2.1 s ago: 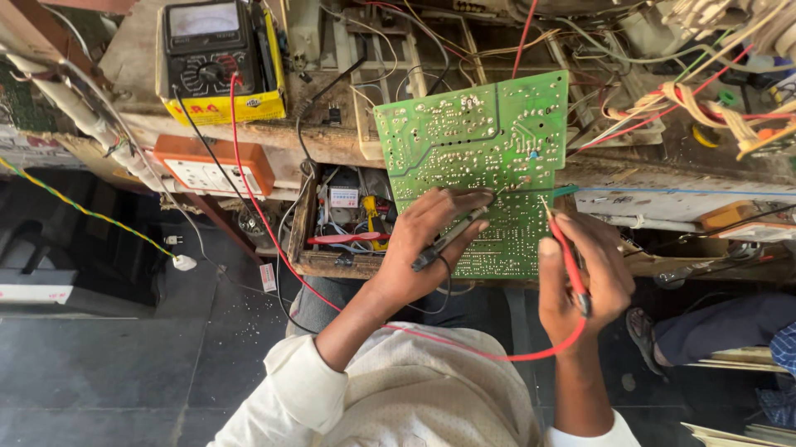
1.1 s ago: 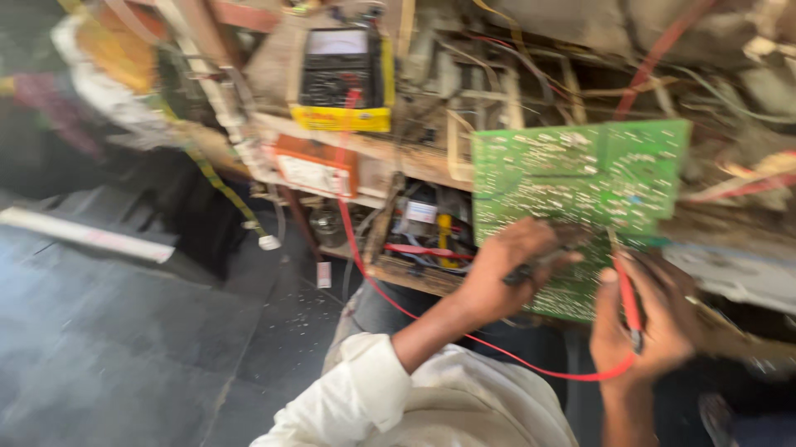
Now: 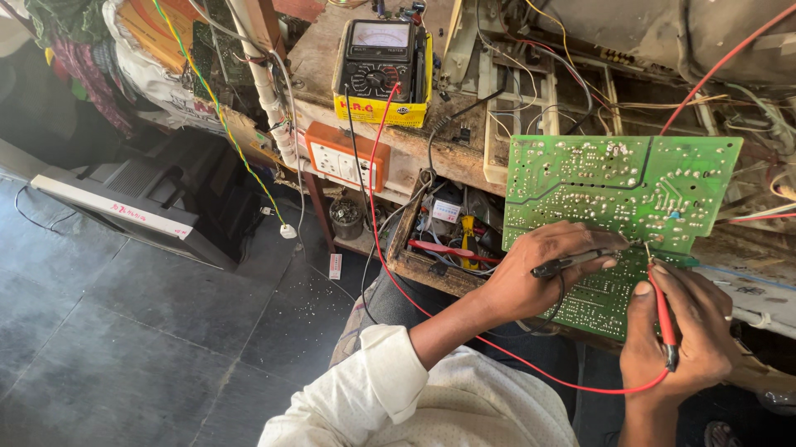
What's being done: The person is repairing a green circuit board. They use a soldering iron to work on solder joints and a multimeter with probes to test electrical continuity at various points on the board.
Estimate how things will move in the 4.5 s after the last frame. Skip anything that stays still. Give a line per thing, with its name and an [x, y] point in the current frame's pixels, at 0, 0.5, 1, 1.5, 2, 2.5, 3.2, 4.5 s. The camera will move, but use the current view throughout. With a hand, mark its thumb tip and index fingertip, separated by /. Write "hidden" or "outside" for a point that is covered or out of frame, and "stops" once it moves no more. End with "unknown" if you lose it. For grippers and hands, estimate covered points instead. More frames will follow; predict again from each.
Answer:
red multimeter probe: [663, 314] [664, 316] [665, 307] [661, 305] [662, 308] [658, 309] [637, 353] [607, 276]
black multimeter probe: [575, 260] [564, 263] [561, 265] [561, 263] [564, 257] [565, 255] [512, 279] [520, 248]
left hand: [601, 267]/[615, 245] [599, 270]/[610, 248] [600, 270]/[611, 248] [601, 268]/[611, 246] [608, 262]/[619, 235] [608, 262]/[621, 238] [560, 278]/[564, 251] [561, 244]/[562, 214]
right hand: [650, 288]/[654, 272] [645, 283]/[654, 274] [648, 278]/[658, 266] [648, 281]/[653, 263] [643, 278]/[655, 263] [643, 278]/[653, 262] [623, 318]/[638, 307] [592, 249]/[601, 235]

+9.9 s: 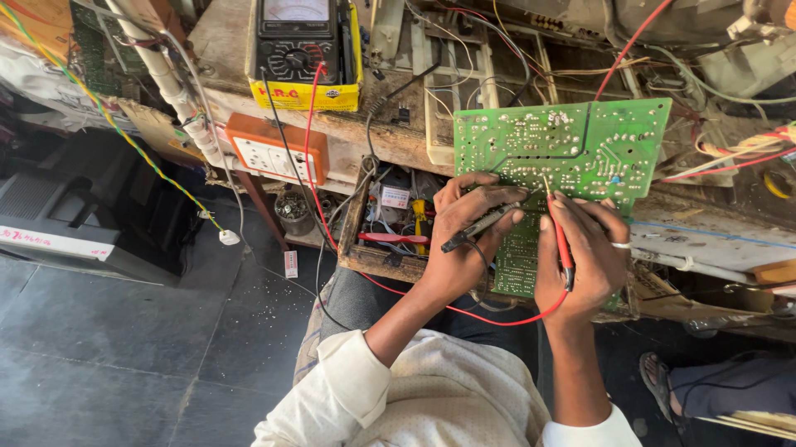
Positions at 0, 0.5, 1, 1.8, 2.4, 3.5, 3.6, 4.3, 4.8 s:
green circuit board: [553, 186] [553, 186] [553, 186] [586, 184] [628, 195] [579, 167] [578, 169] [574, 183] [577, 164]
red multimeter probe: [561, 241] [563, 238] [550, 358] [547, 331] stops
black multimeter probe: [479, 225] [482, 225] [467, 300] hidden hidden hidden hidden hidden hidden
left hand: [521, 220]/[519, 193] [526, 221]/[522, 197] [491, 294]/[519, 267] [629, 109]/[569, 107] [527, 149]/[546, 80] [513, 230]/[544, 155] [510, 232]/[549, 150] [529, 179]/[554, 123] [540, 152]/[552, 119]
right hand: [546, 218]/[553, 200] [547, 214]/[552, 201] [541, 326]/[541, 310] [614, 321]/[589, 297] [759, 345]/[701, 277] [707, 176]/[702, 168] [700, 183]/[698, 173] [704, 167]/[690, 149] [681, 157]/[664, 135]

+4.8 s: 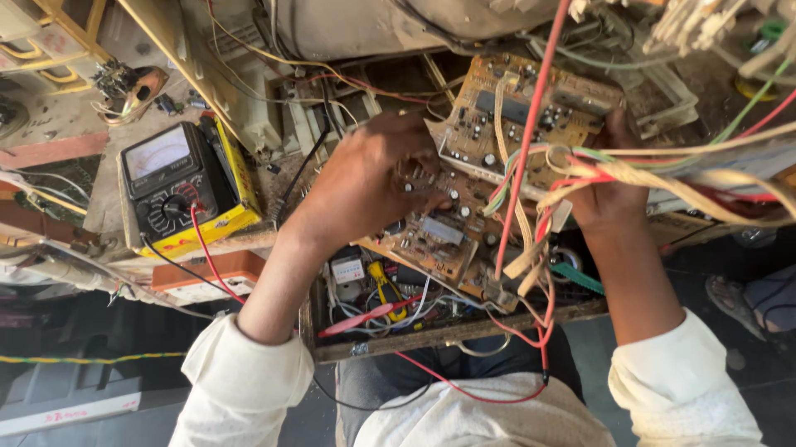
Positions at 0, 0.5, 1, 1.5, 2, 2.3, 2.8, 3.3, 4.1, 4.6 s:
green circuit board: [495, 180] [498, 179] [495, 179] [496, 176] [505, 176] [502, 176] [507, 168] [510, 168] [544, 261] [468, 242]
left hand: [439, 199]/[433, 163] [450, 199]/[432, 166] [447, 194]/[431, 164] [436, 197]/[435, 172] [424, 213]/[453, 192] [450, 228]/[465, 191] [493, 310]/[461, 198] [450, 285]/[473, 190] [419, 337]/[431, 242] [449, 179]/[445, 142]
right hand: [621, 109]/[593, 91] [614, 115]/[597, 98] [620, 115]/[609, 108] [624, 113]/[605, 101] [642, 108]/[617, 98] [639, 102]/[618, 93] [639, 103]/[614, 92] [631, 104]/[615, 81] [692, 229]/[690, 200] [588, 324]/[575, 311]

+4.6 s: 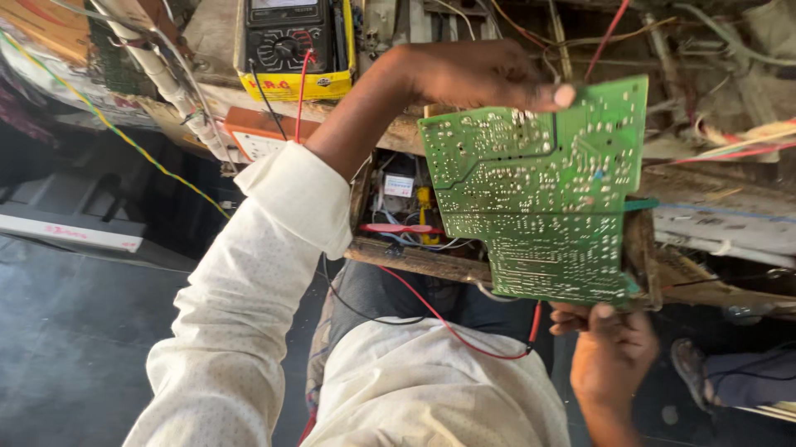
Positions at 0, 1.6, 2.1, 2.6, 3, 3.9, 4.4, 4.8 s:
green circuit board: [541, 184] [536, 161] stops
red toothbrush: [402, 228] [402, 228] [402, 228] [410, 233] [342, 222] [402, 209] [423, 205] [446, 181]
soldering iron: hidden hidden hidden outside [687, 266] [628, 253] [634, 243] [720, 194]
left hand: [566, 106]/[543, 92] [298, 210]/[352, 201] [378, 210]/[382, 197] [389, 232]/[387, 220] [318, 240]/[320, 230] [375, 247]/[379, 238] [397, 241]/[399, 236] [422, 218]/[422, 216]
right hand: [607, 305]/[592, 294] outside [790, 189]/[766, 180] outside [737, 301]/[749, 289] [632, 282]/[675, 262] [642, 278]/[689, 256] [768, 220]/[774, 213]

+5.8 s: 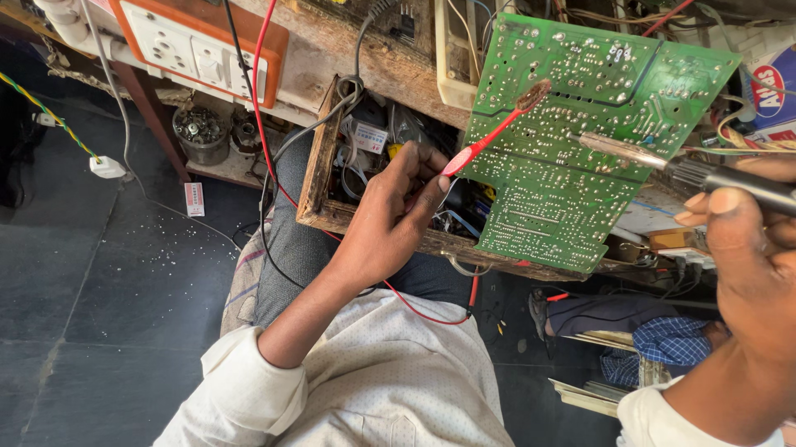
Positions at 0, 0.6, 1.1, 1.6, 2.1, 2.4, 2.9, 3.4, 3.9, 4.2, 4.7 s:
red toothbrush: [483, 142] [486, 145] [486, 143] [484, 142] [488, 144] [524, 126] [540, 129] [530, 123] [515, 138] [506, 136] [455, 140]
soldering iron: [696, 173] [699, 168] [700, 160] [694, 168] [689, 198] [686, 204] [686, 209] [679, 208] [755, 222] [728, 238] [712, 262]
left hand: [446, 179]/[440, 176] [447, 185]/[444, 180] [447, 182]/[446, 179] [446, 182]/[443, 180] [447, 181]/[447, 173] [474, 156]/[469, 139] [489, 147]/[481, 137] [486, 138]/[468, 133] [475, 145]/[458, 147] [462, 162]/[450, 166] [420, 151]/[406, 168]
right hand: [731, 209]/[732, 197] [737, 213]/[735, 204] [718, 200]/[731, 179] [720, 211]/[730, 200] [709, 227]/[719, 221] [693, 228]/[706, 221] [679, 227]/[692, 218] [686, 231]/[713, 221] [758, 256]/[758, 249] [764, 286]/[754, 273] [738, 288]/[719, 280]

